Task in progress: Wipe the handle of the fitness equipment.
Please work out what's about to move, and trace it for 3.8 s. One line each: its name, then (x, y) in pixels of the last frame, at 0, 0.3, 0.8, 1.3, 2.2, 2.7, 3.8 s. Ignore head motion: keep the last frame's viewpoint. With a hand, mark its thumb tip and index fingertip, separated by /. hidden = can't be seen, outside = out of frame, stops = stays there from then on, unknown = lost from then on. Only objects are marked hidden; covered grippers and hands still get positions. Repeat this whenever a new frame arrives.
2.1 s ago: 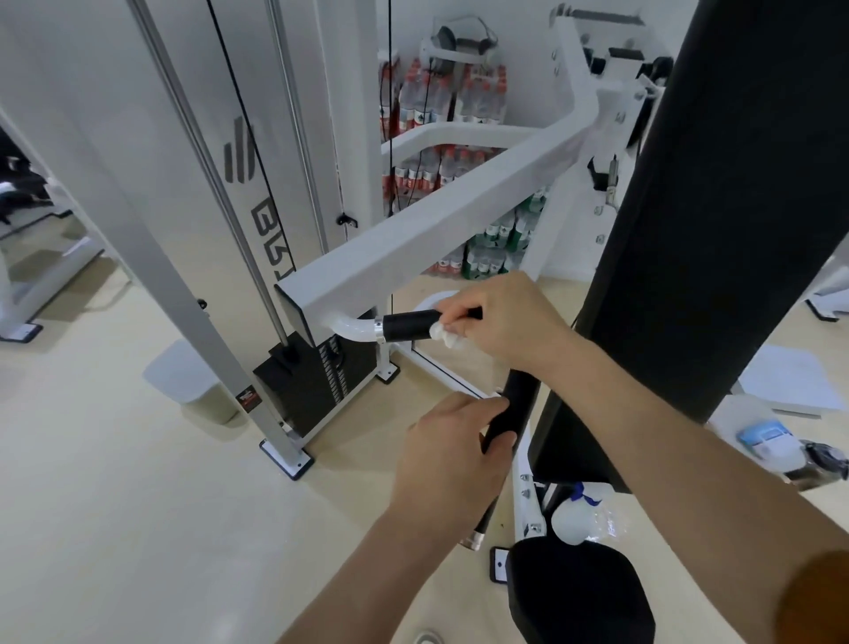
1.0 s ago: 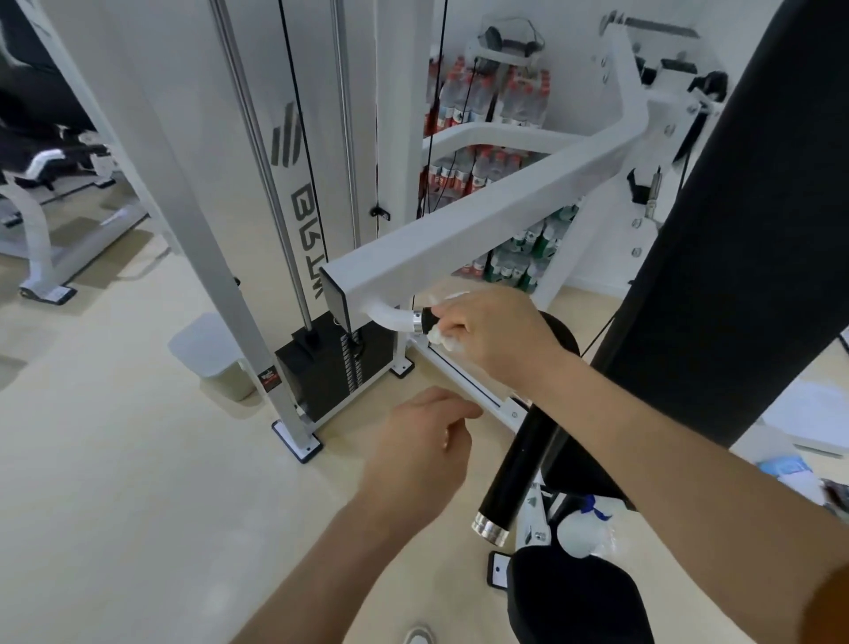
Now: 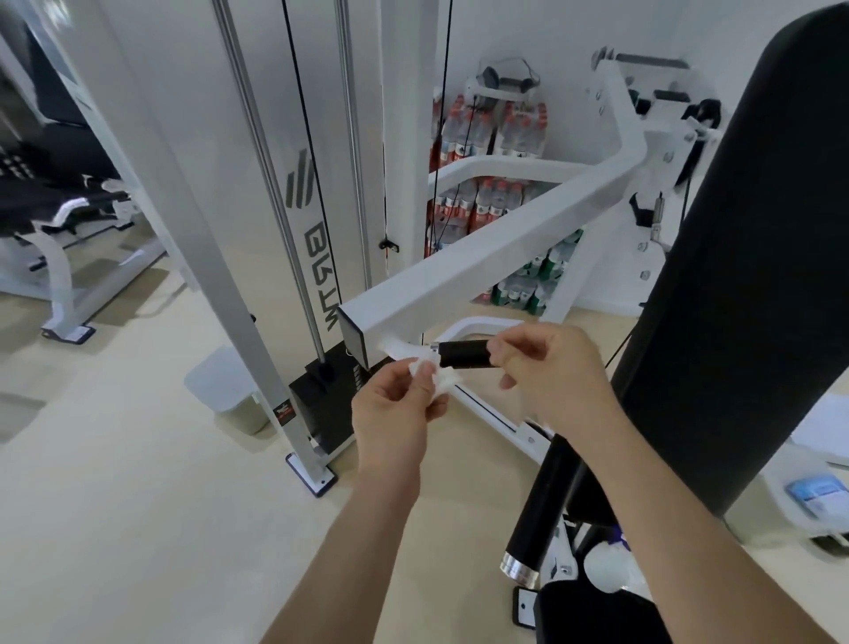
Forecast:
white cleaning wipe: (430, 369) (432, 376) (451, 380) (454, 377) (500, 373) (554, 387) (543, 446)
left hand: (428, 366)/(433, 365) (438, 374)/(435, 371) (454, 371)/(454, 365) (456, 374)/(458, 358) (507, 376)/(501, 347) (557, 400)/(578, 382) (541, 461)/(578, 456)
right hand: (494, 344)/(486, 355) (547, 340)/(538, 349) (558, 349)/(544, 351) (589, 372)/(574, 350) (594, 398)/(589, 368) (596, 396)/(600, 363) (627, 456)/(621, 431)

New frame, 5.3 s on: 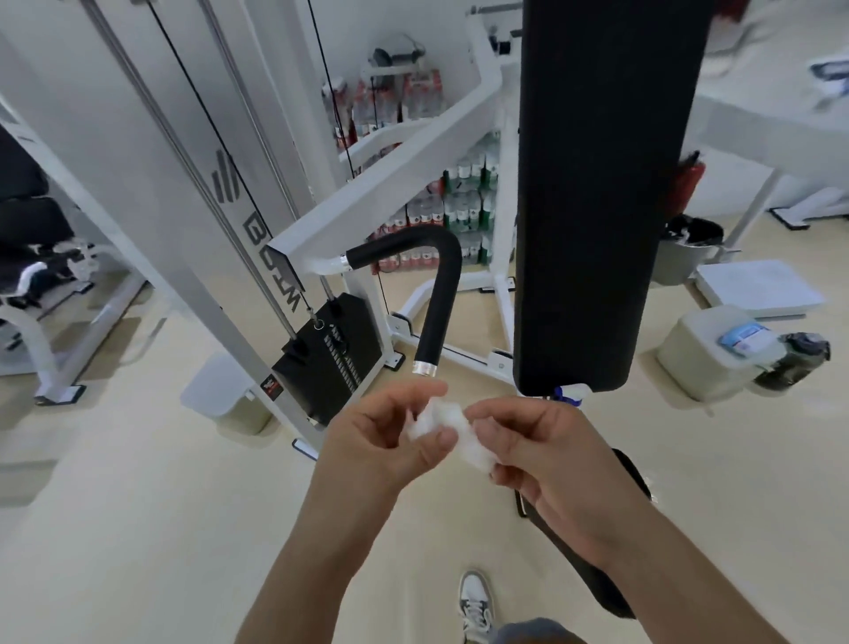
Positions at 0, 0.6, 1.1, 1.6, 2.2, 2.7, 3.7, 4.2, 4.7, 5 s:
white cleaning wipe: (450, 428) outside outside outside outside outside outside outside outside outside
left hand: (467, 435)/(453, 396) outside unknown
right hand: (480, 430)/(456, 424) outside outside outside outside outside outside outside outside outside

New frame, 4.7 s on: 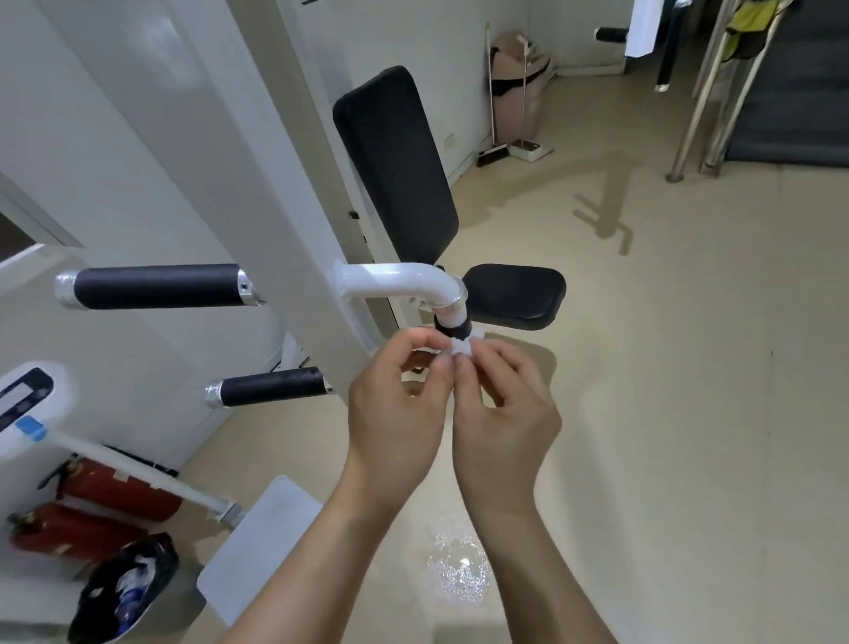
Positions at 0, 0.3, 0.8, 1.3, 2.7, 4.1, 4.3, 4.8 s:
white cleaning wipe: (463, 345) (457, 339) (450, 327) (456, 325) (467, 312) (462, 325) stops
left hand: (451, 350)/(458, 346) (445, 343)/(450, 340) (416, 334)/(429, 325) (462, 323)/(438, 289) (453, 329)/(459, 324) (461, 328)/(443, 310) (441, 361)/(444, 316) (441, 363)/(436, 302)
right hand: (466, 355)/(466, 340) (463, 349)/(458, 336) (464, 324)/(464, 312) (480, 329)/(466, 302) (464, 314)/(456, 288) (471, 319)/(454, 317) (441, 340)/(448, 346) (442, 337)/(442, 310)

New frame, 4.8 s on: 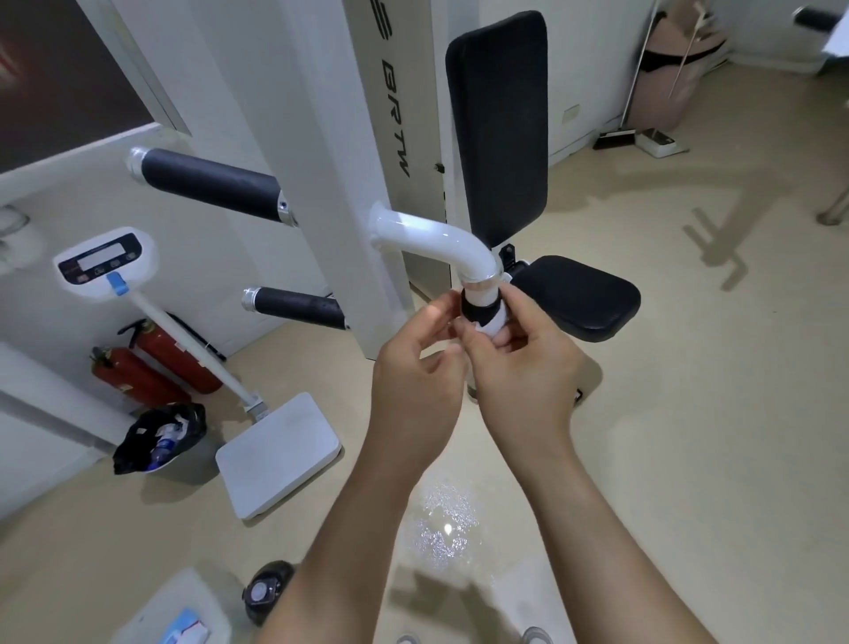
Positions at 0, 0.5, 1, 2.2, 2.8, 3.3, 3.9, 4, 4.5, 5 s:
white cleaning wipe: (488, 323) (498, 326) (496, 341) (497, 360) (494, 361) (485, 348) (481, 358) (475, 353) (481, 353) (495, 357)
left hand: (454, 348)/(468, 284) (482, 345)/(467, 308) (493, 334)/(478, 344) (474, 327)/(471, 301) (472, 364)/(476, 345) (477, 387)/(481, 371) (490, 368)/(470, 336) (485, 361)/(468, 330) (483, 347)/(470, 354) (495, 349)/(490, 347)
right hand: (464, 322)/(473, 295) (484, 340)/(484, 302) (488, 348)/(486, 305) (475, 349)/(495, 349) (489, 360)/(481, 365) (492, 349)/(463, 361) (488, 327)/(481, 311) (492, 326)/(485, 315) (504, 320)/(495, 302) (517, 356)/(504, 332)

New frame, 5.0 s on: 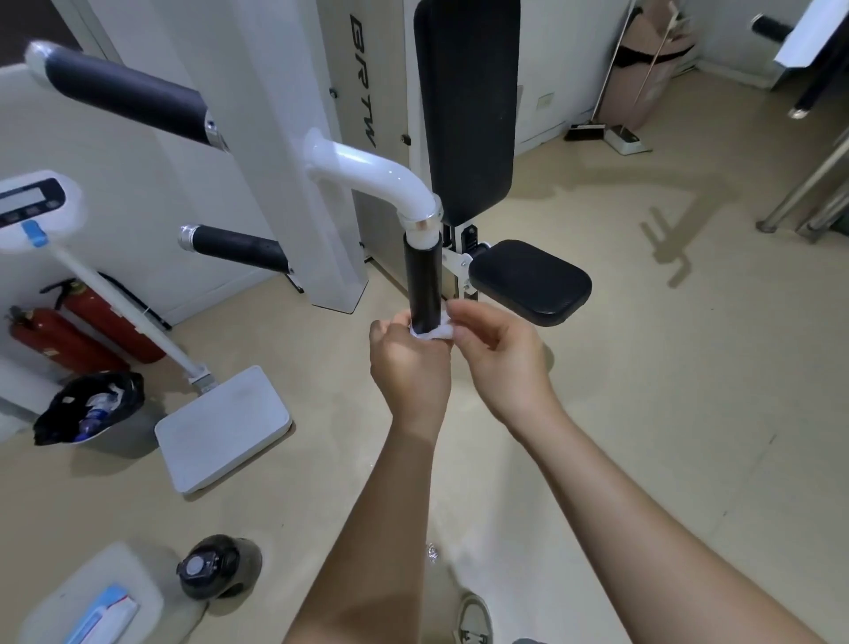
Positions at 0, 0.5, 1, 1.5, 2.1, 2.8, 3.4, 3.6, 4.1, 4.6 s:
white cleaning wipe: (435, 329) (421, 343) (430, 351) (425, 367) (425, 372) (415, 412) (423, 388) (457, 376) (456, 399) (257, 338)
left hand: (437, 322)/(432, 319) (439, 350)/(436, 332) (410, 360)/(417, 360) (419, 364)/(425, 367) (400, 371)/(408, 351) (413, 356)/(409, 334) (411, 353)/(407, 331) (421, 366)/(414, 340) (486, 420)/(448, 420) (223, 326)/(208, 340)
right hand: (457, 328)/(445, 303) (429, 346)/(434, 311) (445, 345)/(427, 335) (426, 367)/(411, 370) (418, 384)/(407, 360) (416, 415)/(391, 412) (418, 395)/(402, 375) (461, 385)/(447, 366) (456, 399)/(443, 384) (317, 327)/(285, 312)

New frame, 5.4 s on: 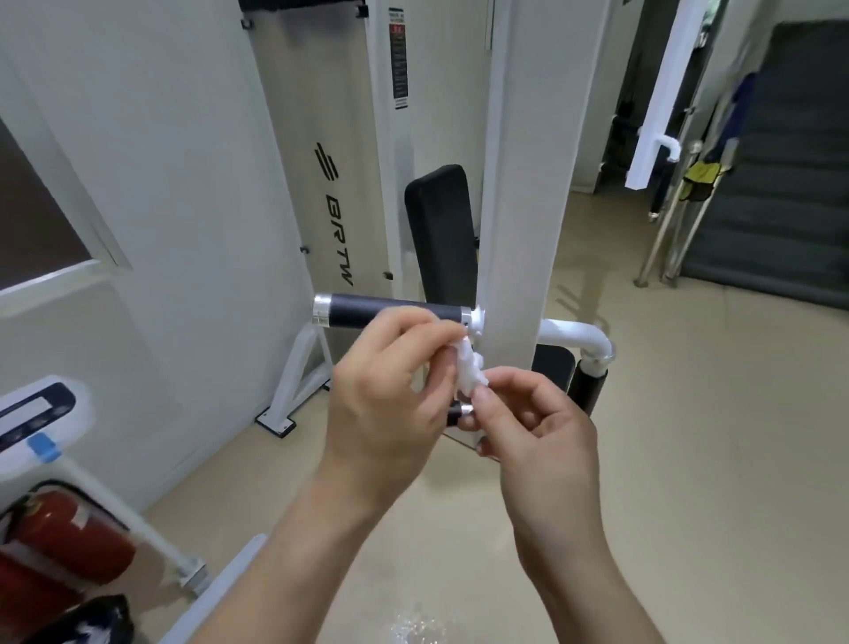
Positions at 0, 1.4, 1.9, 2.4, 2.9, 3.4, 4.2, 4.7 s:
white cleaning wipe: (468, 367) (464, 307) (421, 328) (408, 332) (414, 339) (410, 330) (402, 315) (375, 304)
left hand: (436, 339)/(452, 330) (434, 347)/(453, 297) (338, 298)/(354, 289) (337, 298)/(351, 287) (334, 301)/(352, 287) (341, 298)/(357, 281) (339, 301)/(355, 285) (338, 307)/(352, 287)
right hand: (477, 387)/(473, 380) (456, 359)/(451, 311) (441, 316)/(431, 323) (428, 311)/(430, 304) (442, 344)/(431, 300) (424, 314)/(420, 289) (431, 331)/(409, 322) (406, 317)/(381, 321)

